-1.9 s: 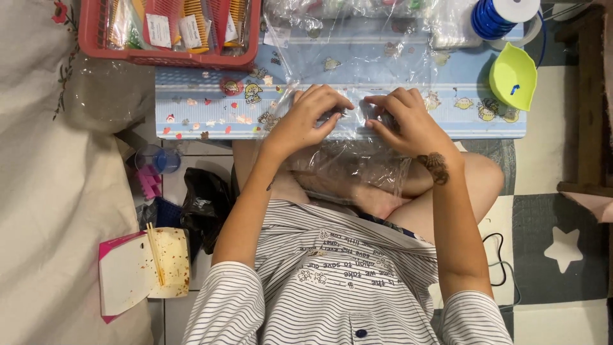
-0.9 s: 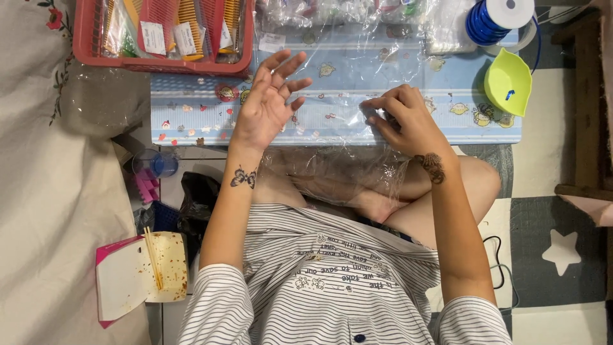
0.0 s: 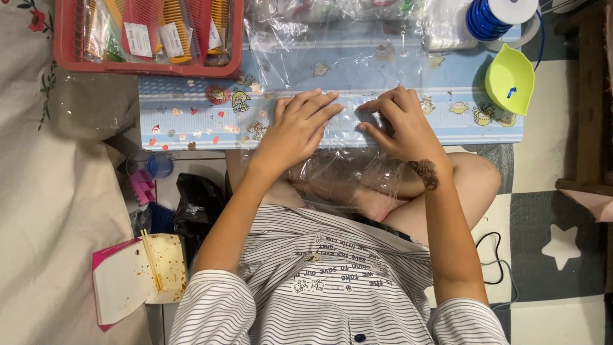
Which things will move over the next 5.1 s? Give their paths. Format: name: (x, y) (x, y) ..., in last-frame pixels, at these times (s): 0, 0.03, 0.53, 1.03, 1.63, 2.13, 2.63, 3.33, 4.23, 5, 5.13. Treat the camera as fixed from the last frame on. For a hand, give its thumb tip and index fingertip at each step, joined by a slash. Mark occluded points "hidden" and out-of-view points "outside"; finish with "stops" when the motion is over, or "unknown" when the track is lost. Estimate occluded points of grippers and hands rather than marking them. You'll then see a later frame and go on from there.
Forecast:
large clear plastic bag: (335, 117) (335, 117) (339, 117) (336, 115) (337, 114) (337, 112) (338, 114) (342, 114) (342, 108) (344, 101) (344, 101)
left hand: (325, 124)/(340, 110) (323, 123)/(340, 109) (313, 128)/(335, 121) (317, 125)/(335, 125) (318, 125)/(333, 123) (319, 125)/(332, 123) (320, 125)/(332, 124) (330, 115)/(344, 109) (304, 133)/(320, 114) (312, 138)/(325, 121) (323, 137)/(335, 118)
right hand: (358, 123)/(362, 104) (359, 122)/(362, 103) (378, 112)/(370, 107) (353, 149)/(348, 142) (335, 166)/(327, 149) (328, 173)/(324, 150) (351, 168)/(341, 151) (413, 159)/(449, 124) (436, 119)/(426, 102) (354, 156)/(345, 131) (353, 157)/(345, 132)

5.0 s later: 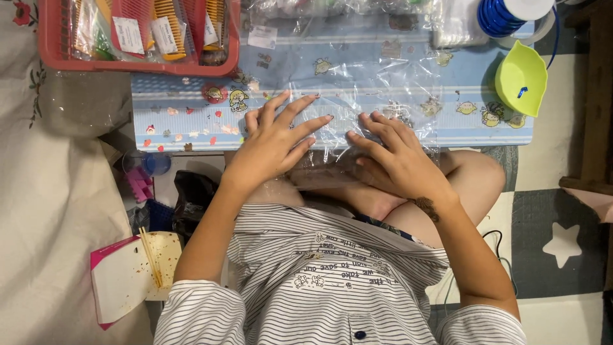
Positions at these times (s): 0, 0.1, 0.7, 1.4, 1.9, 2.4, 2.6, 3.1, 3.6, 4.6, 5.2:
large clear plastic bag: (347, 103) (346, 103) (347, 106) (357, 107) (366, 115) (363, 117) (366, 116) (362, 113) (343, 111) (314, 118) (341, 120)
left hand: (313, 142)/(326, 124) (324, 141)/(336, 121) (317, 146)/(337, 126) (361, 235)/(374, 234) (344, 187)/(353, 148) (347, 187)/(348, 148) (352, 188)/(352, 149) (359, 202)/(371, 167) (344, 184)/(357, 173) (359, 215)/(360, 204) (338, 210)/(348, 179)
right hand: (357, 160)/(347, 134) (355, 161)/(347, 135) (364, 166)/(355, 142) (397, 184)/(387, 179) (376, 209)/(376, 209) (379, 215)/(380, 214) (385, 217)/(383, 216) (371, 201)/(371, 191) (369, 208)/(368, 207) (374, 204)/(372, 206) (374, 218)/(369, 221)

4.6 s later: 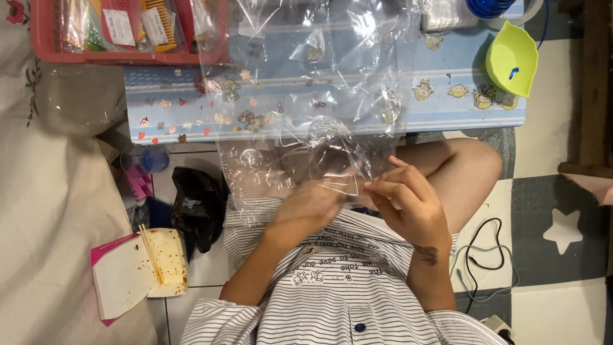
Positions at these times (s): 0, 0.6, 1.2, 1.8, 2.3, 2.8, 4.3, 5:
large clear plastic bag: (308, 102) (334, 102) (344, 99) (355, 92) (357, 93) (364, 98) (346, 88) (356, 69)
left hand: (355, 198)/(356, 188) (335, 194)/(344, 163) (330, 182)/(324, 142) (330, 162)/(336, 131) (322, 162)/(335, 128) (352, 180)/(362, 139) (293, 208)/(282, 85) (265, 114)/(282, 88)
right hand: (369, 185)/(367, 187) (368, 197)/(363, 200) (373, 174)/(368, 172) (369, 158)/(371, 158) (409, 159)/(406, 160) (383, 171)/(386, 169) (413, 146)/(398, 143) (431, 150)/(402, 132)

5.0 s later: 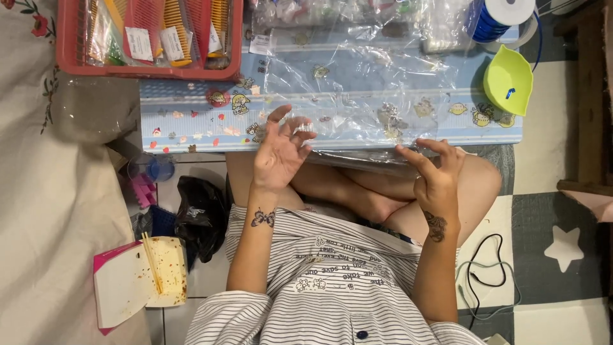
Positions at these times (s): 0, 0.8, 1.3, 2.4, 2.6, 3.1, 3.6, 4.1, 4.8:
left hand: (270, 129)/(286, 104) (249, 124)/(269, 92) (253, 123)/(264, 90) (245, 121)/(266, 91) (244, 121)/(265, 91) (244, 122)/(264, 90) (243, 121)/(261, 90) (241, 124)/(261, 89) (258, 123)/(269, 89)
right hand: (429, 165)/(400, 147) (428, 159)/(402, 147) (425, 156)/(402, 145) (424, 155)/(401, 147) (427, 157)/(400, 147) (421, 154)/(400, 146) (424, 155)/(399, 147) (426, 156)/(400, 148) (430, 155)/(406, 144)

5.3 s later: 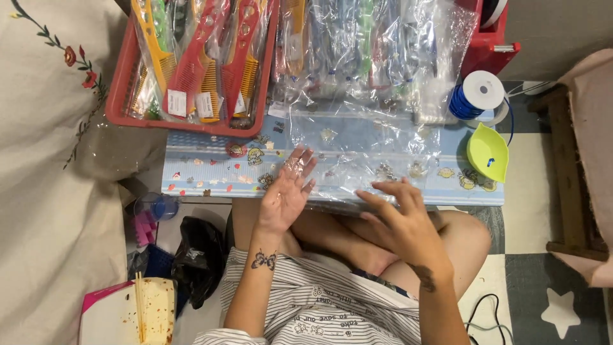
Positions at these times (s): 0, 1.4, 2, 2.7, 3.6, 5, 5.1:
large clear plastic bag: (364, 142) (357, 143) (358, 144) (350, 147) (355, 155) stops
left hand: (281, 172)/(297, 148) (271, 174)/(277, 141) (270, 170)/(275, 146) (266, 173)/(265, 143) (261, 169)/(270, 142) stops
right hand: (364, 214)/(360, 192) (418, 190)/(409, 177) (431, 209)/(416, 191) (410, 212)/(405, 195) (421, 195)/(428, 164) (418, 194)/(419, 180) (421, 194)/(422, 181)

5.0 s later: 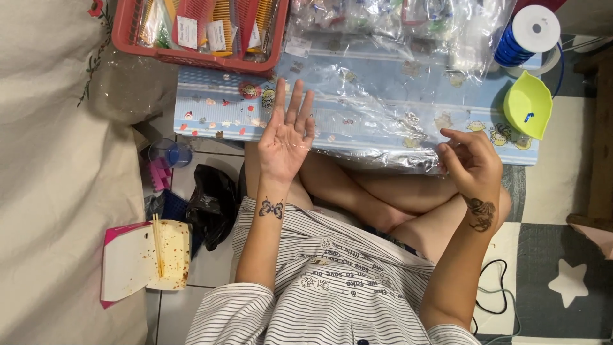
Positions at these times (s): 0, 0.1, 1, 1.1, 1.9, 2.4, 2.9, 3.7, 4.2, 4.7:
right hand: (443, 146)/(446, 131) (446, 147)/(449, 133) (507, 111)/(517, 91) (524, 90)/(535, 66) outside outside outside outside/(579, 14) outside/(579, 15) (607, 2)/(593, 16)

